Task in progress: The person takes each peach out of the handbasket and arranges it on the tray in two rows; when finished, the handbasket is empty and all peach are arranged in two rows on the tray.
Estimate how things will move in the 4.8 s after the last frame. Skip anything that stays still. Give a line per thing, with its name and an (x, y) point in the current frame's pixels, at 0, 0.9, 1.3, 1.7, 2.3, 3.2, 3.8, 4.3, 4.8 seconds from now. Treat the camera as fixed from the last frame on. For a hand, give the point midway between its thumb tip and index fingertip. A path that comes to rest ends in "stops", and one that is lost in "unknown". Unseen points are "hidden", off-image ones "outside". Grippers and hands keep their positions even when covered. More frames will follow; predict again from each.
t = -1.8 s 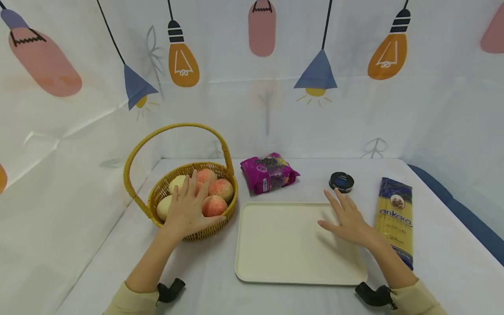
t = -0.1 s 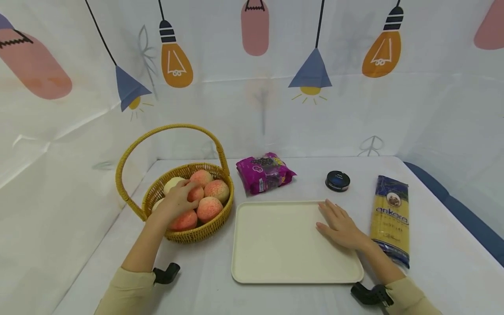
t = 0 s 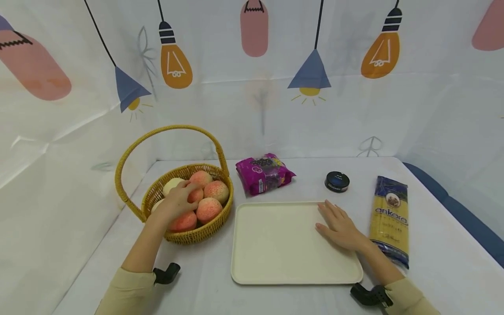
pink and yellow peach: (194, 194) (192, 194) (191, 191) (189, 189) (219, 187) (279, 199) (300, 202) (312, 205) (312, 206)
left hand: (197, 195) (199, 199) (197, 195) (196, 190) (228, 191) (291, 206) (313, 211) (324, 212) (324, 210)
right hand: (321, 217) (320, 218) (320, 218) (321, 219) (325, 216) (331, 214) stops

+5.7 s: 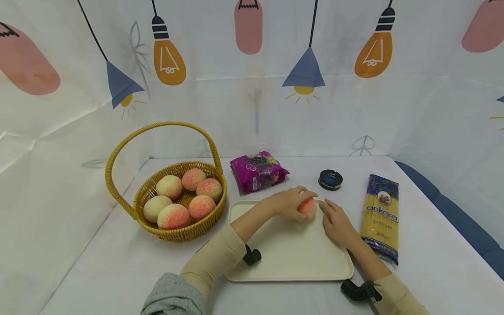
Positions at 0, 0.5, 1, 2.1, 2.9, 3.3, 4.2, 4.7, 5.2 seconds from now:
left hand: (315, 209) (310, 206) (290, 198) (226, 200) (174, 226) (176, 226) (182, 226) (180, 222) (180, 215)

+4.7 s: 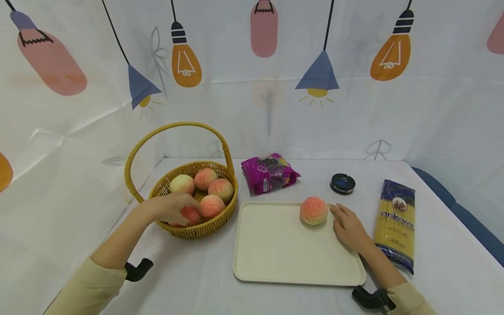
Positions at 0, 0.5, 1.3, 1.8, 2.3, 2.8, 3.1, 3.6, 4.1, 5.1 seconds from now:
pink and yellow peach: (188, 214) (185, 209) (218, 190) (248, 188) (267, 196) (281, 204) (283, 208) (288, 213) (281, 214) (286, 211)
left hand: (192, 220) (192, 213) (225, 192) (256, 191) (276, 198) (291, 207) (294, 211) (296, 216) (290, 216) (278, 207)

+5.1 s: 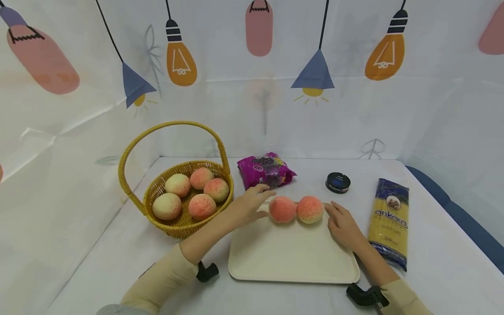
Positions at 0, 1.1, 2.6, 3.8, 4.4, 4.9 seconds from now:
pink and yellow peach: (202, 207) (202, 207) (199, 207) (198, 191) (221, 187) (246, 196)
left hand: (274, 206) (216, 202) (204, 209) (204, 192) (230, 193) (255, 203)

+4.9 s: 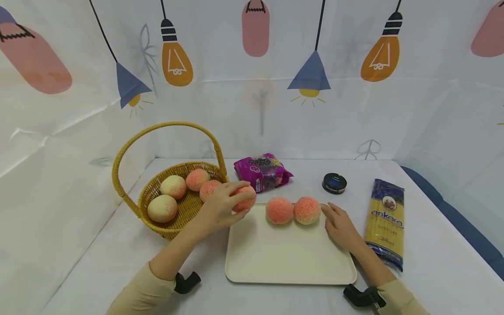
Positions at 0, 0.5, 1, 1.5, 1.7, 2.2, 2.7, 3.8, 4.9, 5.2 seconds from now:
pink and yellow peach: (243, 198) (251, 205) stops
pink and yellow peach: (211, 192) (211, 192) (211, 192) (211, 192) (211, 192) (211, 192) (211, 192) (214, 192) (213, 181) (219, 178)
left hand: (252, 204) (261, 211) (264, 214) (265, 211) (265, 210) (250, 197) (219, 183) (217, 198) (216, 188) (225, 185)

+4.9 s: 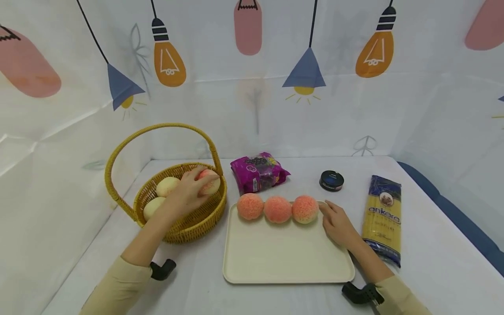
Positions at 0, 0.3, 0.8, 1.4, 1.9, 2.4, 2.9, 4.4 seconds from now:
pink and yellow peach: (208, 182) (214, 178) (244, 181) (282, 208) (304, 227) (317, 239) stops
left hand: (212, 188) (220, 186) (249, 190) (290, 219) (311, 242) (324, 250) (326, 253) (234, 202)

